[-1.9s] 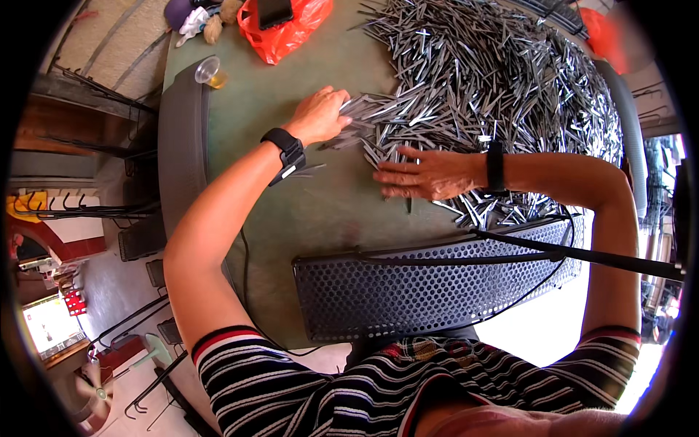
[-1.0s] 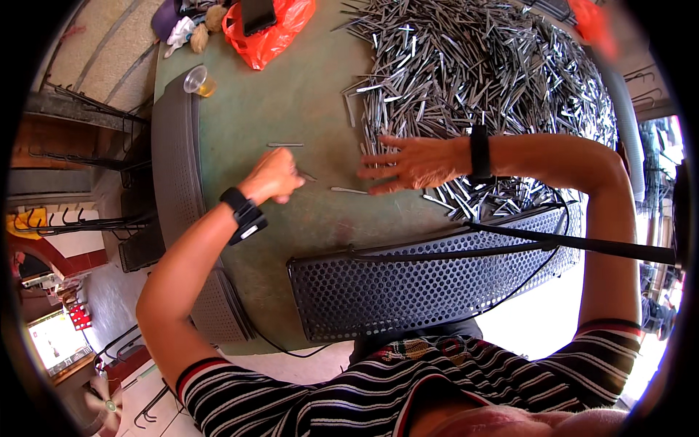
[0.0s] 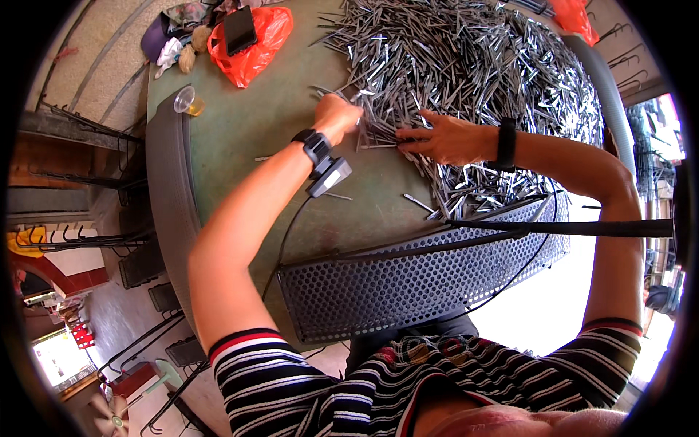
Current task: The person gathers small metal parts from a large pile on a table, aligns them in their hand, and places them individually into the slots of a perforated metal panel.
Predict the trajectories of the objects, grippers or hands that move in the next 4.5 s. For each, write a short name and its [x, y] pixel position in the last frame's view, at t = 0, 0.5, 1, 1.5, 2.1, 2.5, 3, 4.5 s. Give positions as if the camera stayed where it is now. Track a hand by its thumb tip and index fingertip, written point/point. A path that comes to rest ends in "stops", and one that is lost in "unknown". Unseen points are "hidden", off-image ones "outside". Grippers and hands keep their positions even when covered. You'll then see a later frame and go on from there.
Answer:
bundle of small metal strips: hidden hidden hidden [373, 108] [386, 90] [396, 96] [397, 94] [444, 49]
left hand: [358, 111]/[351, 111] [340, 161]/[332, 164] [342, 139]/[334, 135] [377, 112]/[366, 119] [409, 97]/[391, 107] [421, 103]/[405, 108] [419, 107]/[410, 111] [464, 50]/[470, 58]
right hand: [445, 161]/[431, 154] [479, 121]/[458, 109] [553, 145]/[544, 129] [611, 243]/[610, 232] [602, 247]/[601, 234] [607, 193]/[603, 181] [532, 100]/[523, 95] [462, 88]/[462, 83]

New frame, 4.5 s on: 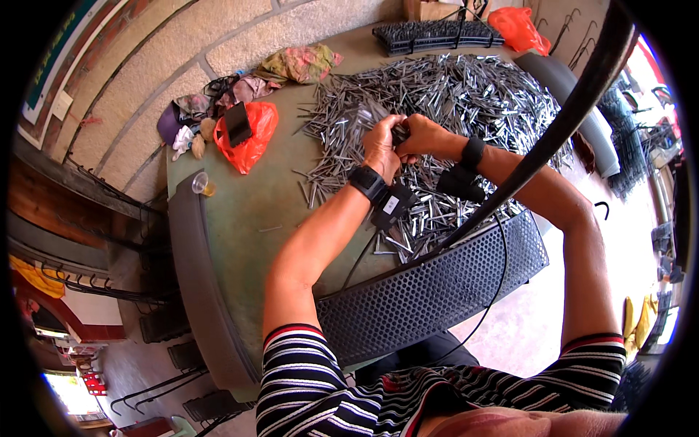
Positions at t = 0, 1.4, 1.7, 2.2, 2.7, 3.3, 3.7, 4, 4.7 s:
bundle of small metal strips: [382, 122] [310, 176] [295, 255] [324, 358] [325, 367] [330, 376] [348, 394] [361, 391] [367, 358]
left hand: [398, 117]/[405, 122] [328, 161]/[333, 159] [309, 243]/[318, 224] [358, 366]/[335, 348] [345, 363]/[339, 357] [351, 379]/[346, 368] [361, 379]/[361, 369] [380, 382]/[379, 375] [326, 343]/[382, 354]
right hand: [400, 151]/[402, 147] [564, 139]/[536, 149] [498, 355]/[482, 354] [362, 334]/[340, 340] [354, 348]/[336, 362] [317, 367]/[316, 364] [360, 384]/[315, 394] [356, 376]/[333, 373] [376, 372]/[371, 363]

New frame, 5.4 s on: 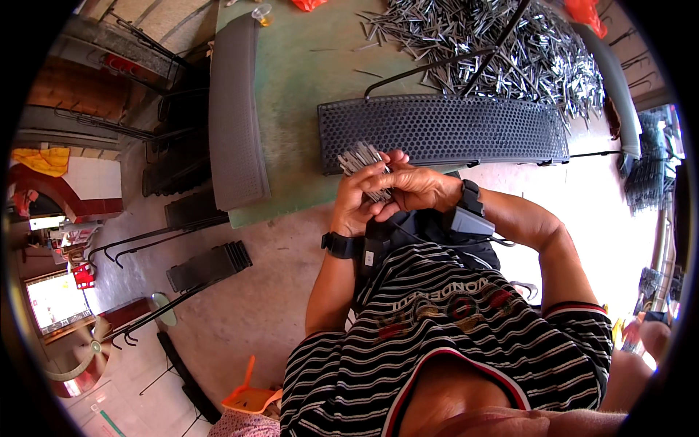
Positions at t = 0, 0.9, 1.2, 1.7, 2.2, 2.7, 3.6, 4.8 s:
bundle of small metal strips: [365, 167] [301, 181] [300, 186] [323, 153] [333, 162] [315, 168] [311, 164] [306, 160]
small metal strip: hidden hidden hidden hidden [358, 153] [357, 98] [327, 100] hidden
left hand: [379, 165]/[385, 156] [307, 168]/[308, 163] [303, 169]/[305, 169] [337, 152]/[338, 141] [352, 155]/[349, 151] [331, 163]/[329, 158] [327, 158]/[323, 154] [323, 153]/[318, 151]
right hand: [367, 180]/[361, 182] [483, 143]/[486, 127] [495, 131]/[502, 120] [468, 114]/[468, 102] [353, 134]/[352, 138] [358, 91]/[359, 88] [331, 97]/[332, 93] [341, 100]/[343, 97]

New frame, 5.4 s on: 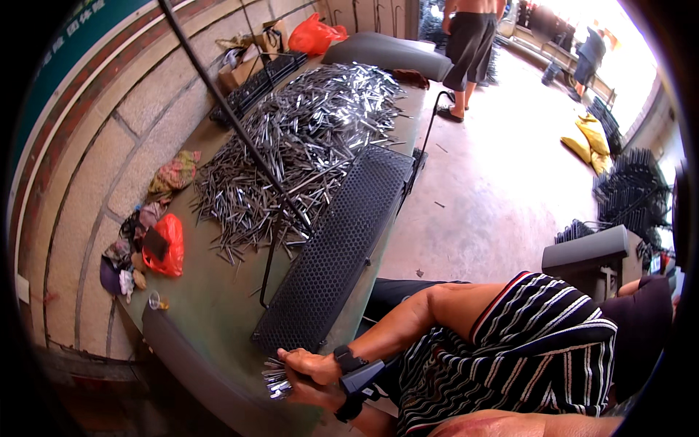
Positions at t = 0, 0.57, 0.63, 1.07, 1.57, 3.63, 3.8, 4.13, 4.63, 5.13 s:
bundle of small metal strips: [277, 379] [291, 379] [293, 382] [292, 388] [288, 389] [284, 379] [289, 375] [287, 379] stops
small metal strip: hidden hidden hidden hidden hidden hidden [285, 359] [255, 304] [262, 321] hidden
left hand: [284, 367]/[286, 357] [296, 370]/[289, 366] [296, 371]/[289, 368] [294, 376]/[284, 372] [299, 378]/[291, 376] [291, 366]/[287, 366] [297, 363]/[291, 361] [295, 368]/[288, 366] stops
right hand: [275, 366]/[281, 375] [289, 364]/[289, 362] [290, 365]/[290, 362] [287, 362]/[289, 359] [278, 323]/[279, 322] [261, 326]/[263, 321] [276, 352]/[280, 350] [256, 311]/[254, 307] [265, 322]/[265, 318] [254, 327]/[249, 321]

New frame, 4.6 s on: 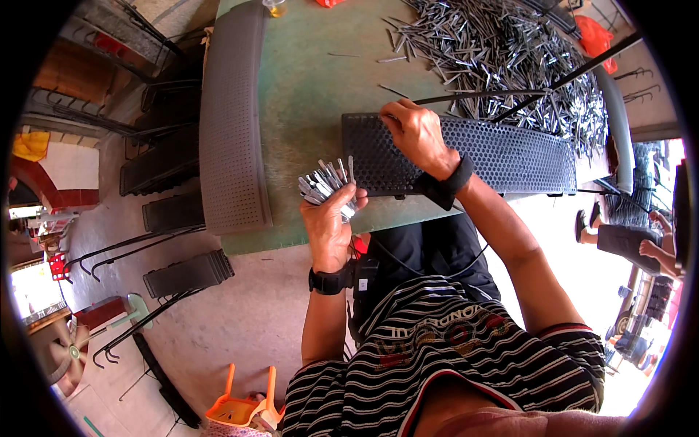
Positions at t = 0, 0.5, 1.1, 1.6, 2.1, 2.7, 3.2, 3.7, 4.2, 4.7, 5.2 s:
small metal strip: hidden hidden [346, 170] [364, 111] [349, 118] hidden hidden hidden hidden hidden hidden
small metal strip: hidden hidden hidden hidden [343, 172] [370, 110] hidden hidden hidden hidden hidden
small metal strip: hidden hidden hidden hidden hidden hidden [348, 175] [358, 122] hidden hidden hidden
small metal strip: hidden hidden hidden hidden hidden hidden hidden hidden [349, 176] [377, 106] hidden
right hand: [383, 120]/[387, 118] [376, 112]/[377, 103] [356, 145]/[360, 141] [364, 112]/[366, 106] [352, 126]/[357, 124] [368, 116]/[370, 107] [346, 152]/[352, 147] [362, 120]/[363, 116] [353, 157]/[357, 153] [378, 110]/[378, 101] [365, 142]/[367, 137]

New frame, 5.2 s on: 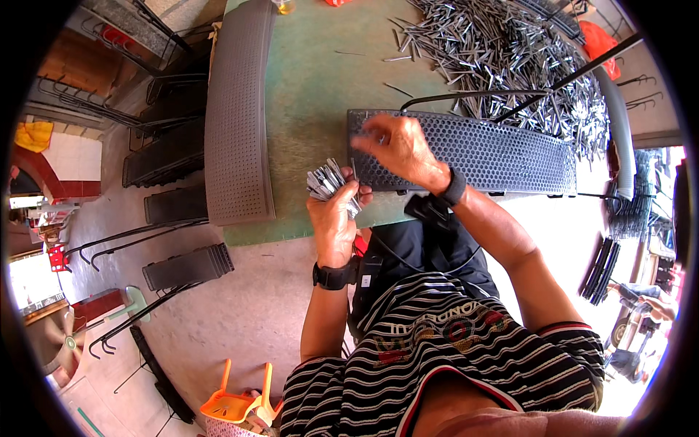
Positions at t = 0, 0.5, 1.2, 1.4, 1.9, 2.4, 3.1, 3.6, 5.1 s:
small metal strip: [354, 169] [379, 112] hidden hidden hidden hidden hidden hidden hidden
small metal strip: hidden hidden [366, 159] [378, 110] hidden hidden hidden hidden hidden
small metal strip: hidden hidden hidden hidden hidden hidden [362, 176] [395, 107] hidden
right hand: [368, 137]/[370, 133] [380, 113]/[382, 107] [366, 143]/[368, 141] [376, 118]/[378, 108] [365, 137]/[366, 133] [375, 118]/[375, 110] [366, 161]/[366, 160] [392, 107]/[392, 105] [373, 123]/[374, 120]

